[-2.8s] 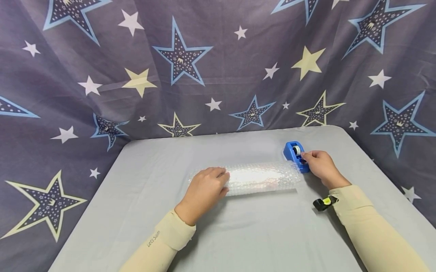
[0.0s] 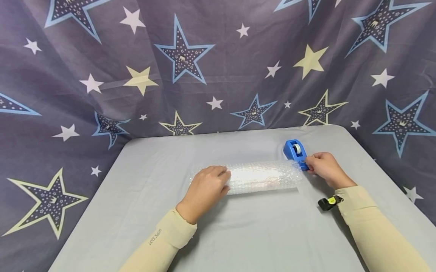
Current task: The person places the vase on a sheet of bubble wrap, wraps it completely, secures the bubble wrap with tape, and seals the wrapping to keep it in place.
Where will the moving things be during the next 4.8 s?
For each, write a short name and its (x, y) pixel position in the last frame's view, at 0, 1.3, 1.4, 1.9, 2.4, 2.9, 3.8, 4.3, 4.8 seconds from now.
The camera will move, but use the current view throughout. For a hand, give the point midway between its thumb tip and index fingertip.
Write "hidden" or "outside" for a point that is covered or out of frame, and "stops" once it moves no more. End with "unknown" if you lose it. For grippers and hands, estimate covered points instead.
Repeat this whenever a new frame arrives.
piece of clear tape: (305, 159) (306, 163) (305, 163) (307, 164) (308, 166) (310, 169) (304, 164) (290, 165) (272, 168)
right hand: (302, 164) (302, 168) (302, 168) (301, 168) (303, 169) (304, 170) (297, 164) (284, 165) (267, 169)

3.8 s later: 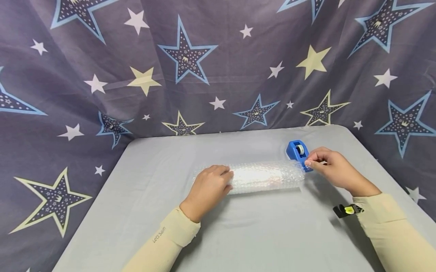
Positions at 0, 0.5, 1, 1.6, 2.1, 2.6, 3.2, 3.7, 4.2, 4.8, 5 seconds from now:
piece of clear tape: (307, 164) (293, 165) (275, 168) (260, 174) (252, 175) (251, 176) (250, 177) (252, 178) hidden hidden hidden
right hand: (300, 164) (286, 165) (269, 169) (255, 175) (248, 177) (248, 178) (250, 178) (252, 178) (254, 182) stops

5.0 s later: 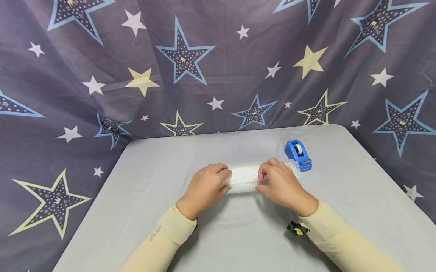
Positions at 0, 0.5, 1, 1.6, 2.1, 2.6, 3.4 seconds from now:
bubble-wrapped vase: (247, 177) (247, 178) (248, 179) (247, 180) (245, 183) (242, 188) (242, 189)
left hand: (224, 179) (222, 169) (235, 162) (234, 166) (230, 173) (228, 179) (227, 185)
right hand: (253, 184) (248, 198) (244, 189) (245, 183) (245, 181) (247, 180) (242, 177)

